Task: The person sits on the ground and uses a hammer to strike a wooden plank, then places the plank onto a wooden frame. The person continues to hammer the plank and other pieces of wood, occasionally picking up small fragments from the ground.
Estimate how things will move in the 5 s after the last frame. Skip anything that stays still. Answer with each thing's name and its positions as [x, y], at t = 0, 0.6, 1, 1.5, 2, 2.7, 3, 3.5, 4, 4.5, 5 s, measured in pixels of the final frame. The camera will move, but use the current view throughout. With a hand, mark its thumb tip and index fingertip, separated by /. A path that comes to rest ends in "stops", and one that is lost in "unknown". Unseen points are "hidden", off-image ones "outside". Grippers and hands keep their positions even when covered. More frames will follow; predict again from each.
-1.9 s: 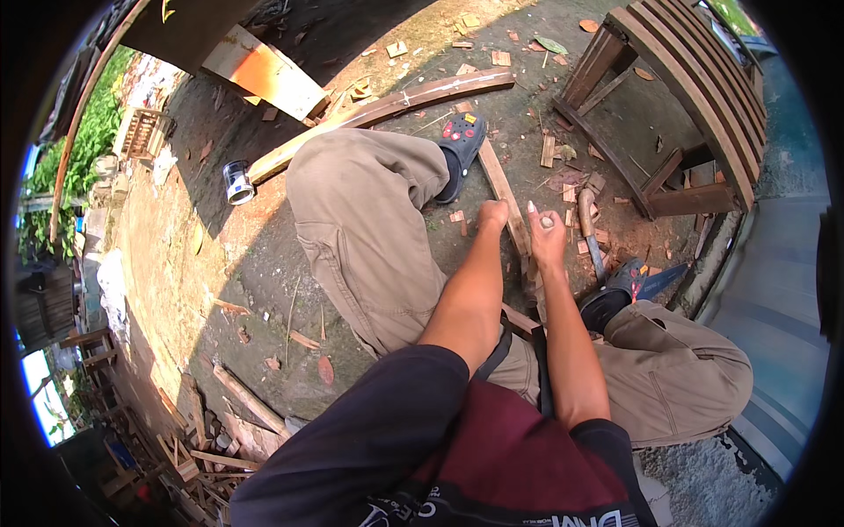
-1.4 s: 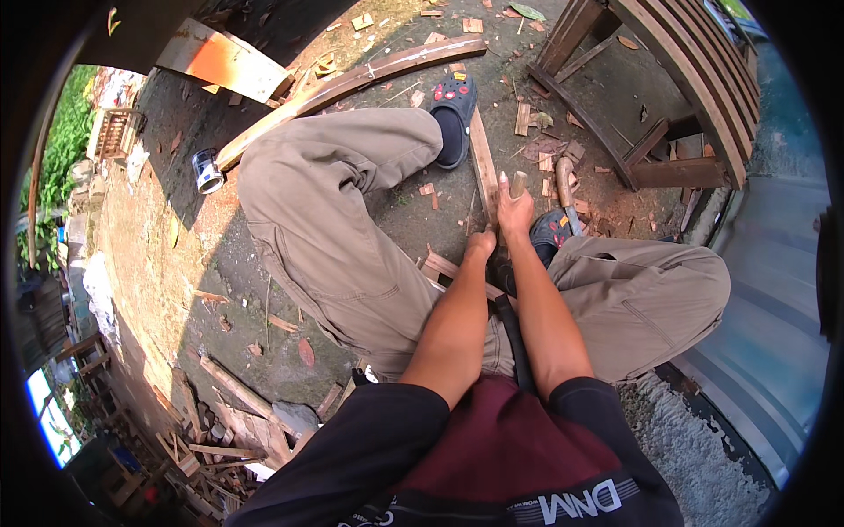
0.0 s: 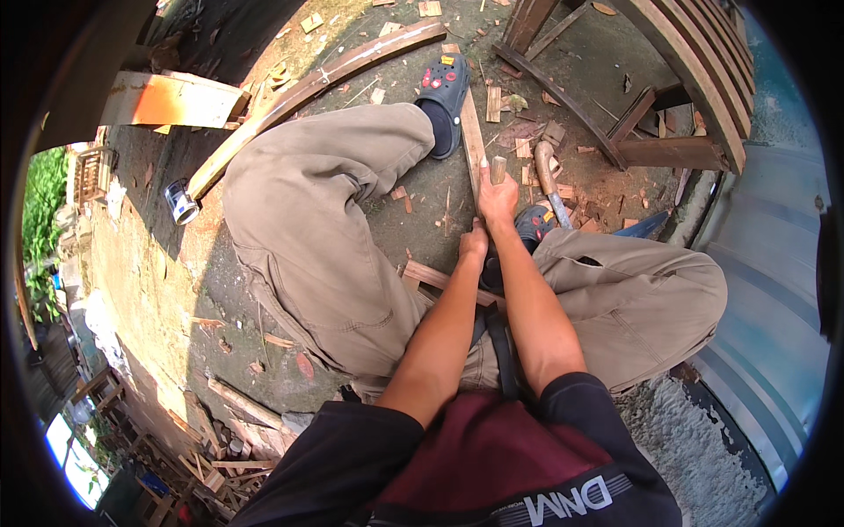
weathered wooden plank: [477, 178] [474, 141] [482, 183] [480, 175] [480, 177] [478, 177] [473, 160] [468, 161] [444, 130] [512, 56] [573, 78]
claw hammer with wooden handle: [496, 204] [487, 185] [511, 191] [508, 197] [494, 179] [535, 215] [549, 215] [524, 214] [605, 170] [674, 268] [651, 227]
left hand: [473, 213]/[475, 236] [460, 212]/[491, 235] [455, 223]/[474, 239] [459, 218]/[471, 232] [460, 226]/[483, 240] [472, 180]/[460, 180] [478, 182]/[489, 176] [472, 179]/[481, 177] [457, 155]/[467, 143] [515, 78]/[487, 60] [581, 96]/[555, 71]
right hand: [481, 162]/[486, 178] [464, 155]/[476, 173] [495, 155]/[499, 176] [490, 160]/[494, 174] [474, 149]/[487, 164] [523, 167]/[526, 186] [545, 184]/[543, 188] [517, 226]/[526, 222] [592, 183]/[595, 203] [646, 276]/[645, 274] [631, 243]/[632, 247]

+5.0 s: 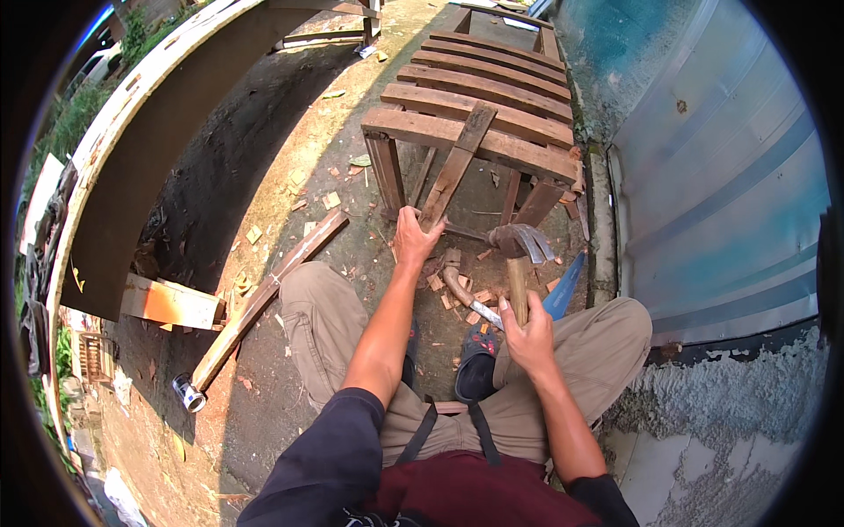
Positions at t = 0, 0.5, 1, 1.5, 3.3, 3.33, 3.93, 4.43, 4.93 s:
weathered wooden plank: [433, 211] [441, 213] [443, 214] [447, 212] [455, 215] [454, 216] [455, 209] [451, 214] [448, 212]
claw hammer with wooden handle: [517, 279] [465, 210] [460, 197] [468, 212] [484, 229] [485, 230] [473, 261] [494, 235] [491, 199]
left hand: [444, 220]/[419, 213] [451, 225]/[428, 212] [455, 226]/[433, 217] [453, 225]/[432, 214] [462, 228]/[441, 219] [461, 227]/[440, 219] stops
right hand: [506, 300]/[514, 302] [461, 234]/[474, 229] [458, 223]/[471, 221] [462, 237]/[474, 236] [492, 259]/[500, 242] [488, 261]/[496, 243] [477, 265]/[490, 247] [482, 255]/[492, 245] [484, 217]/[493, 226]

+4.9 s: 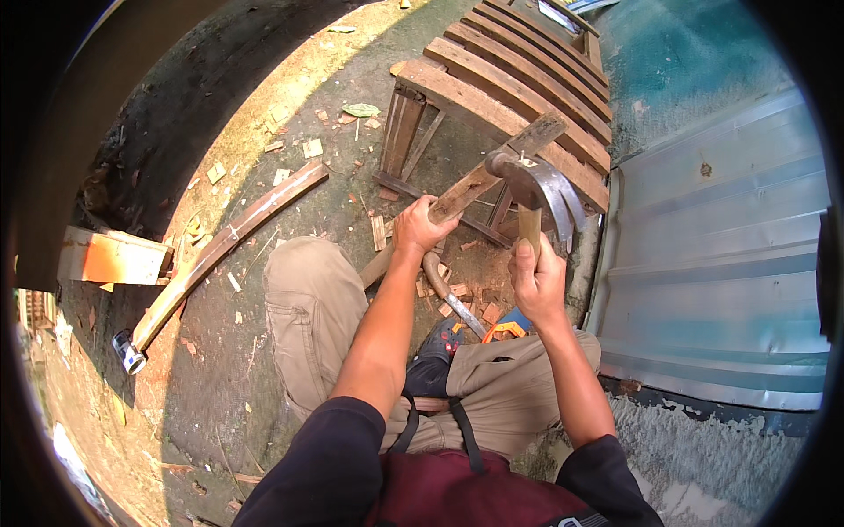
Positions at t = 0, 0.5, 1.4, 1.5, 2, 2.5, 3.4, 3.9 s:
claw hammer with wooden handle: [530, 221] [569, 222] [508, 232] [533, 231] [539, 252] [488, 244] [480, 283] [490, 248]
right hand: [521, 243]/[520, 249] [547, 243]/[532, 251] [511, 246]/[505, 258] [529, 246]/[511, 258] [524, 264]/[500, 267] [483, 263]/[481, 257] [468, 264]/[476, 255] [477, 259]/[479, 257]

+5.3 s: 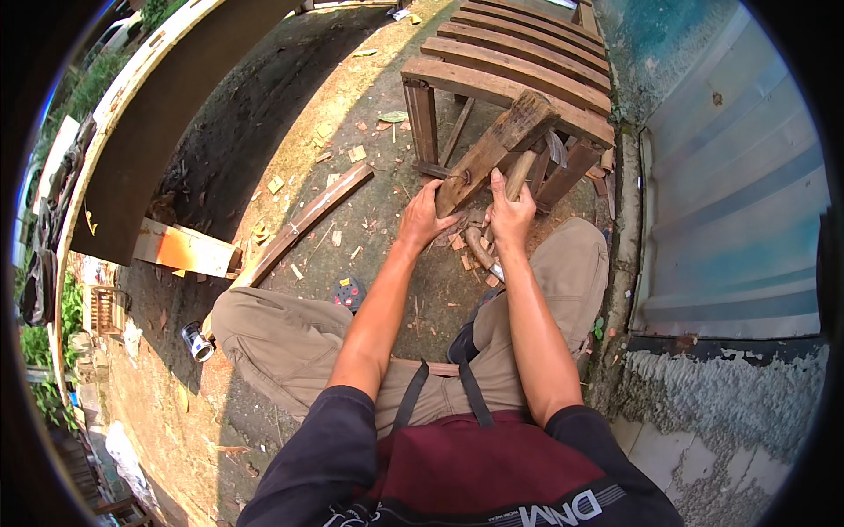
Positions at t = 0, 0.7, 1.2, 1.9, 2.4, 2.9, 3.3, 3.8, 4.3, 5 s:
weathered wooden plank: [468, 178] [404, 182] [386, 166] [372, 165] [406, 171] [443, 166] [449, 170] [455, 174] [429, 170] [429, 235]
claw hammer with wooden handle: [520, 174] [490, 213] [466, 230] [470, 249] [486, 271] [496, 228] [514, 213] [553, 220] [483, 199] [422, 211]
left hand: [460, 215]/[438, 181] [422, 205]/[401, 174] [355, 164]/[402, 166] [347, 164]/[384, 163] [384, 165]/[399, 155] [426, 183]/[439, 162] [435, 196]/[440, 172] [433, 195]/[439, 176] [410, 184]/[428, 174] [401, 224]/[418, 232]
right hand: [498, 172]/[501, 175] [481, 225]/[478, 223] [481, 273]/[469, 247] [480, 271]/[489, 245] [542, 193]/[517, 210] [610, 150]/[555, 165] [595, 101]/[559, 144] [626, 109]/[588, 141] [571, 124]/[527, 148] [415, 164]/[419, 180]

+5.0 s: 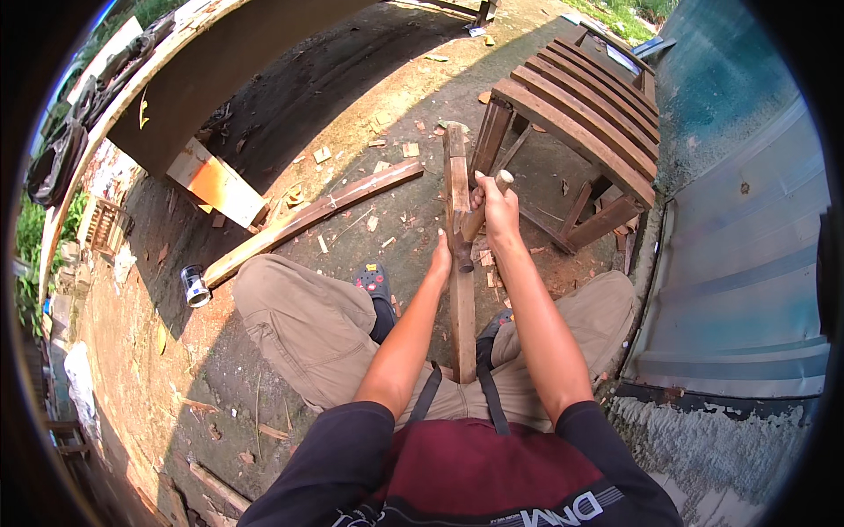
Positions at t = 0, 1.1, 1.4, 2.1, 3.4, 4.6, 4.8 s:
weathered wooden plank: [460, 244] [446, 215] [444, 217] [409, 244] [413, 244] [393, 249] [398, 246]
claw hammer with wooden handle: [476, 217] [468, 237] [476, 299] [501, 302] [480, 274] [471, 293] [461, 308]
left hand: [439, 227]/[448, 238] [453, 111]/[417, 100] [445, 115]/[417, 103] [393, 139]/[365, 126] [390, 153]/[389, 142] [355, 157]/[357, 138] [360, 145]/[365, 145]
right hand: [481, 173]/[481, 188] [458, 216]/[460, 236] [481, 293]/[486, 312] [513, 260]/[518, 286] [510, 246]/[507, 263] [464, 285]/[464, 290] [460, 315]/[460, 319]

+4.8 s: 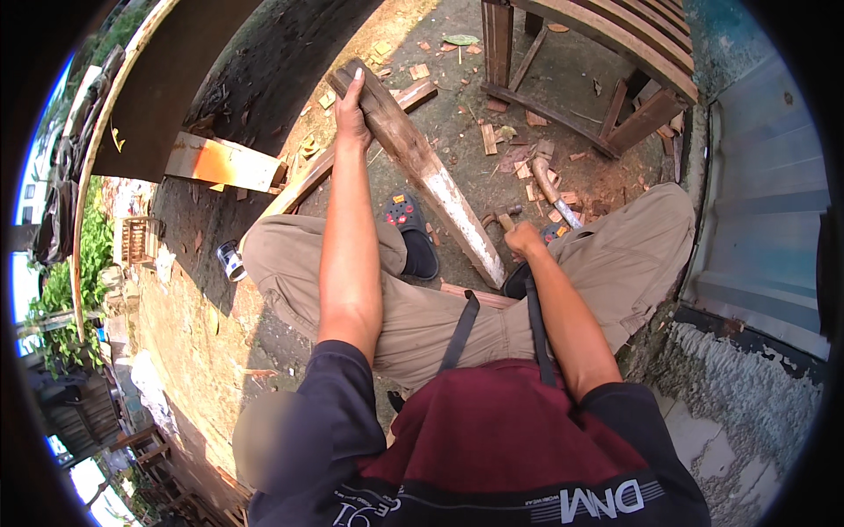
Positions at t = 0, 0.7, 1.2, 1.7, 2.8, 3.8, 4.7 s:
claw hammer with wooden handle: [509, 228] [534, 161] [506, 205] [511, 204] [541, 198] [488, 226] [499, 245]
left hand: [357, 73]/[367, 72] [373, 59]/[405, 55] [358, 63]/[369, 67] [353, 68]/[363, 75] [352, 65]/[366, 81] [368, 56]/[369, 80] [386, 57]/[370, 84]
right hand: [508, 235]/[509, 240] [526, 180]/[521, 179] [508, 205]/[501, 228] [493, 211]/[480, 235] [514, 204]/[493, 227] [477, 237]/[487, 239] [482, 236]/[483, 231]

